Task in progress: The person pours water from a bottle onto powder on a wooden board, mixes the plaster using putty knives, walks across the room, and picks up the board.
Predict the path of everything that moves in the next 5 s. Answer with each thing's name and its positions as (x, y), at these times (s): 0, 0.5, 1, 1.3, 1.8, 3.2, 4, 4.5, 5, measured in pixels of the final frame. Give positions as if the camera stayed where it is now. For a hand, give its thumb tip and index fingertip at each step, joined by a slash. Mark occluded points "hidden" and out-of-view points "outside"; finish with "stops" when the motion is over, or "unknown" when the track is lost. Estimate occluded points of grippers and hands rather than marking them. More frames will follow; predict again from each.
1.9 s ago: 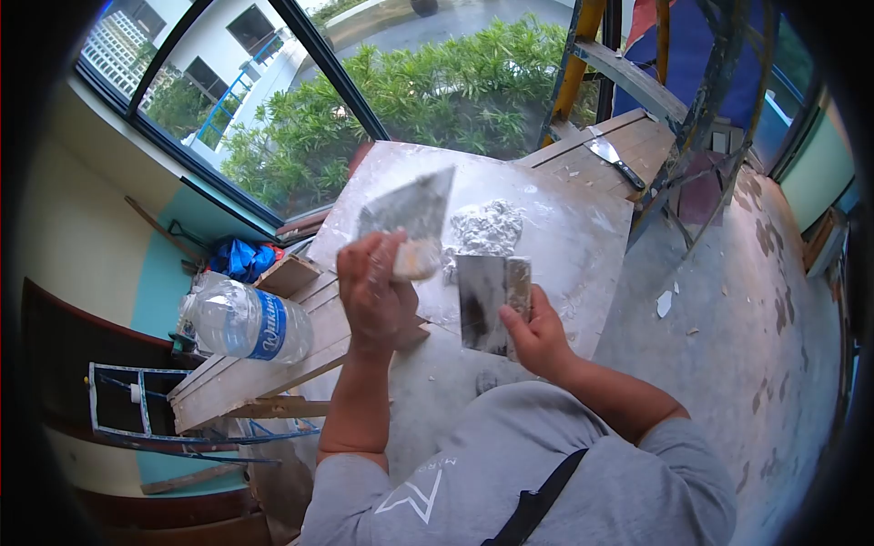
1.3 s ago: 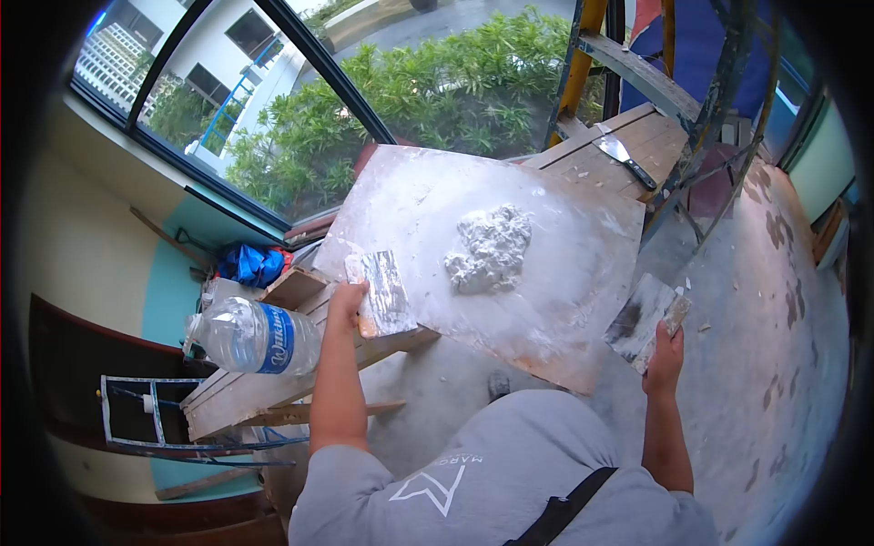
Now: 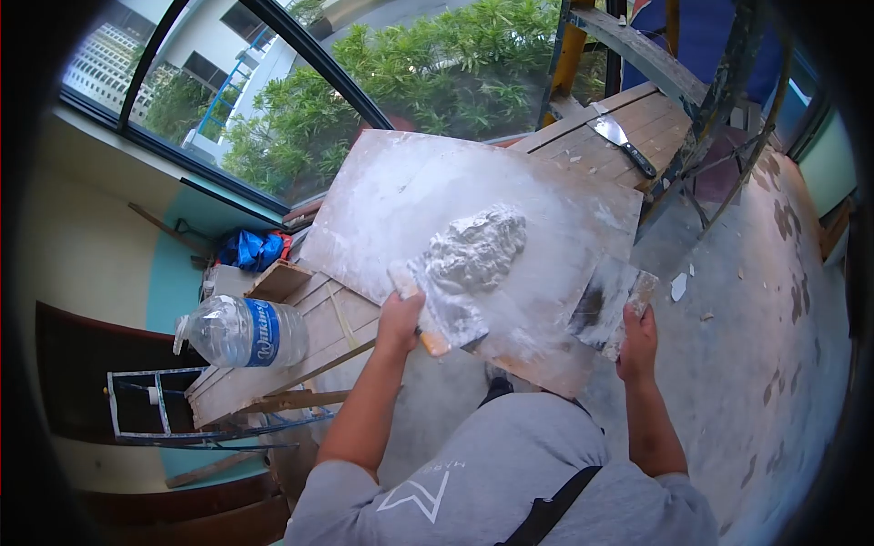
wide putty knife with orange wooden grip: (440, 308) (444, 310) (465, 239) (498, 237) (482, 236) (419, 239) (390, 286) (382, 301) (455, 281)
smaller putty knife with plaster-stained grip: (612, 307) (627, 308) (639, 313) (637, 320) (605, 325) (609, 308) (584, 285) (480, 221) (583, 257)
left hand: (421, 295)/(418, 284) (426, 307)/(420, 298) (464, 223)/(456, 224) (475, 261)/(490, 246) (464, 245)/(472, 229) (414, 229)/(415, 221) (374, 278)/(377, 269) (366, 302)/(370, 290) (439, 275)/(439, 265)
right hand: (630, 305)/(626, 290) (645, 305)/(639, 290) (658, 313)/(654, 296) (653, 320)/(649, 305) (624, 327)/(623, 312) (628, 309)/(626, 295) (599, 276)/(603, 277) (477, 209)/(494, 211) (600, 250)/(604, 243)

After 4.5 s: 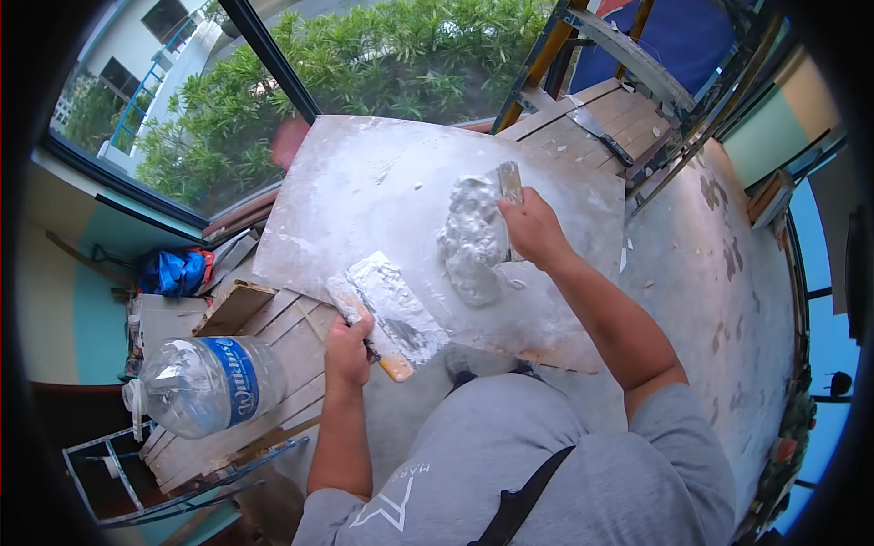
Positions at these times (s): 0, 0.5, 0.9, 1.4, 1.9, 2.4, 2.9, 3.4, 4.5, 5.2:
wide putty knife with orange wooden grip: (388, 314) (473, 279) (436, 219) (470, 311) (530, 205) (504, 236) (563, 307) (444, 290) (454, 216) (440, 307)
smaller putty knife with plaster-stained grip: (503, 212) (604, 241) (626, 281) (631, 278) (639, 275) (599, 267) (563, 262) (551, 243) (518, 230) (569, 209)
left hand: (370, 317)/(369, 302) (457, 274)/(449, 263) (433, 199)/(426, 195) (455, 312)/(444, 293) (524, 215)/(516, 199) (510, 261)/(483, 235) (553, 332)/(559, 318) (425, 320)/(427, 301) (436, 191)/(426, 185) (441, 287)/(417, 272)
right hand: (503, 198)/(513, 200) (624, 234)/(619, 227) (645, 274)/(635, 265) (651, 271)/(639, 265) (658, 270)/(646, 263) (622, 257)/(604, 252) (576, 243)/(554, 236) (586, 230)/(560, 217) (537, 233)/(527, 227) (600, 205)/(574, 191)

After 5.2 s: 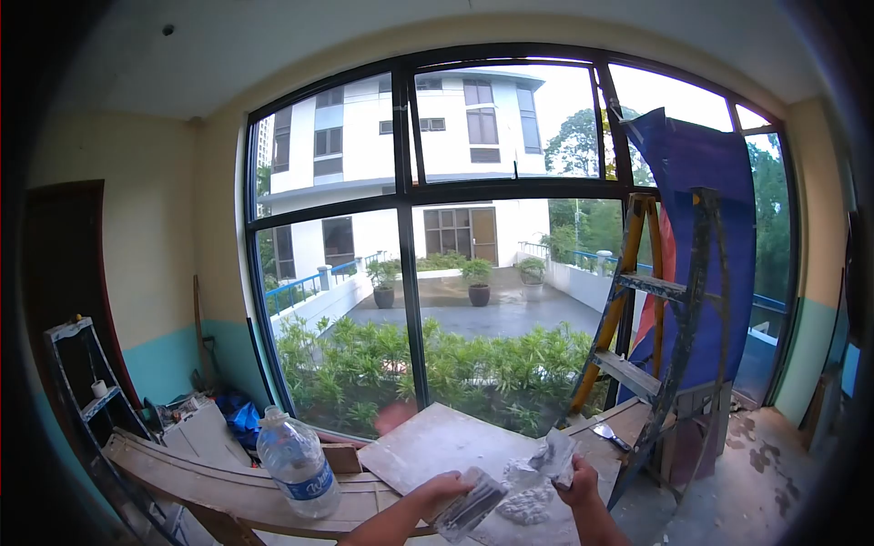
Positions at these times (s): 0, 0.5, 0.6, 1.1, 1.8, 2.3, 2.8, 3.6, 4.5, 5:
wide putty knife with orange wooden grip: (468, 504) (492, 467) (494, 475) (511, 507) (492, 472) (510, 538) (547, 528) (456, 508) (403, 493) (403, 493)
smaller putty knife with plaster-stained grip: (554, 457) (535, 477) (537, 479) (564, 462) (579, 502) (573, 513) (601, 482) (589, 518) (577, 526) (577, 526)
large clear water bottle with blue label: (296, 464) (296, 464) (296, 464) (296, 464) (296, 464) (296, 464) (296, 464) (296, 464) (308, 465) (273, 489)
left hand: (474, 487)/(463, 484) (485, 485)/(485, 476) (487, 492)/(486, 483) (501, 512)/(514, 500) (505, 471)/(499, 466) (516, 517)/(530, 529) (552, 541)/(568, 521) (473, 506)/(473, 496) (304, 426)/(291, 403) (240, 466)/(227, 466)
right hand: (573, 455)/(558, 448) (550, 474)/(539, 470) (553, 472)/(541, 469) (565, 464)/(567, 460) (589, 502)/(584, 498) (584, 499)/(564, 502) (612, 474)/(601, 476) (598, 506)/(594, 511) (618, 509)/(625, 515) outside

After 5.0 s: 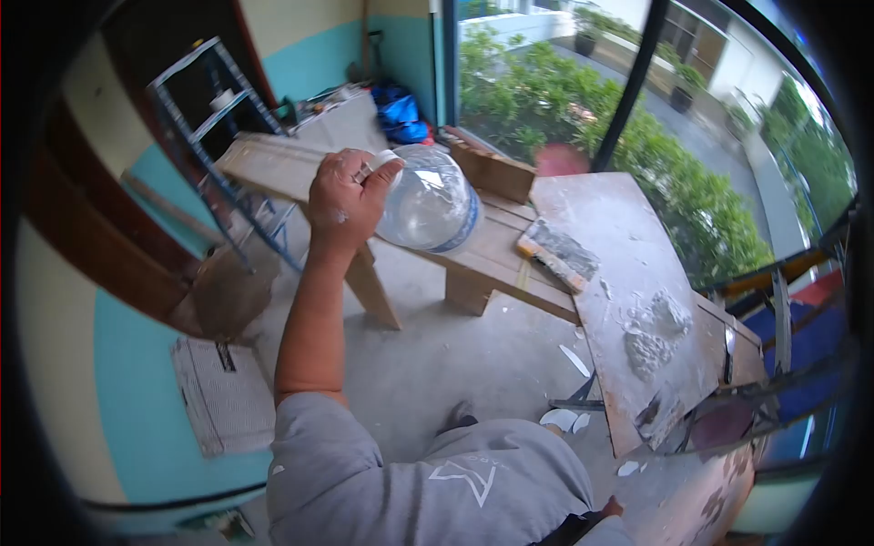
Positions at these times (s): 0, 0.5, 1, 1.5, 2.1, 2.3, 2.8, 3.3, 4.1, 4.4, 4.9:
large clear water bottle with blue label: (423, 199) (364, 443) (333, 545) (294, 532) (288, 517) stops
left hand: (396, 164)/(373, 162) (359, 466)/(349, 459) outside (291, 542)/(293, 540) (292, 512)/(293, 514) (290, 494)/(293, 499) (204, 398)/(213, 402) (162, 263)/(168, 268) (177, 213)/(178, 217) (202, 168)/(205, 171) (235, 146)/(243, 147)
right hand: (619, 490)/(609, 497) (585, 481)/(585, 484) (481, 505)/(494, 501) (378, 498)/(393, 496) (386, 491)/(406, 493) (368, 426)/(389, 437) (273, 330)/(295, 342) (227, 293)/(238, 302) (204, 243)/(209, 248) (208, 198)/(211, 203) (220, 180)/(225, 187)

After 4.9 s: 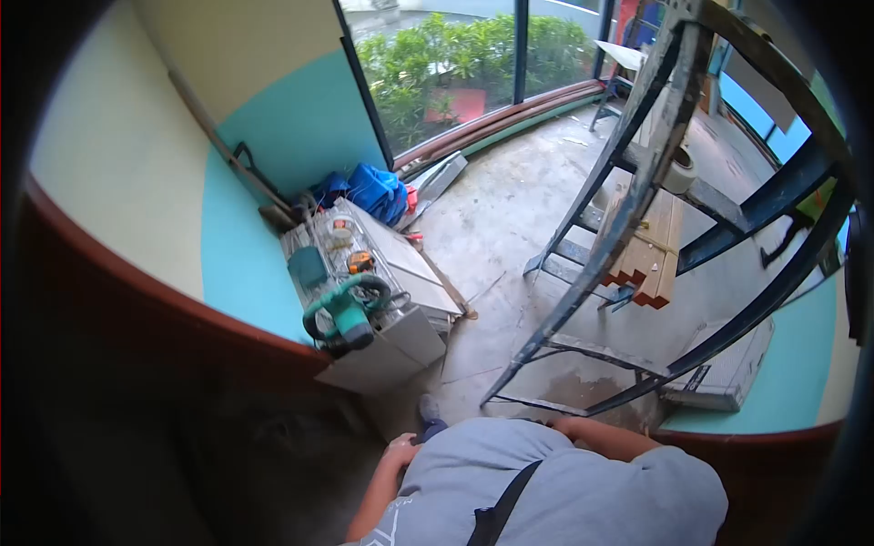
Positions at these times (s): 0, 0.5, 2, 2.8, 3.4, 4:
plaster-dusted wooden mixing board: (623, 55) (623, 55) (623, 55) (623, 55) (642, 61) (641, 57)
left hand: (425, 445)/(412, 434) (400, 319)/(399, 308) (499, 103)/(492, 107) (575, 38)/(571, 40) (607, 38)/(605, 44) (612, 43)/(608, 49)
right hand: (543, 440)/(544, 432) (524, 410)/(532, 416) (551, 181)/(545, 192) (658, 65)/(661, 71) (662, 82)/(663, 87) (629, 43)/(635, 53)

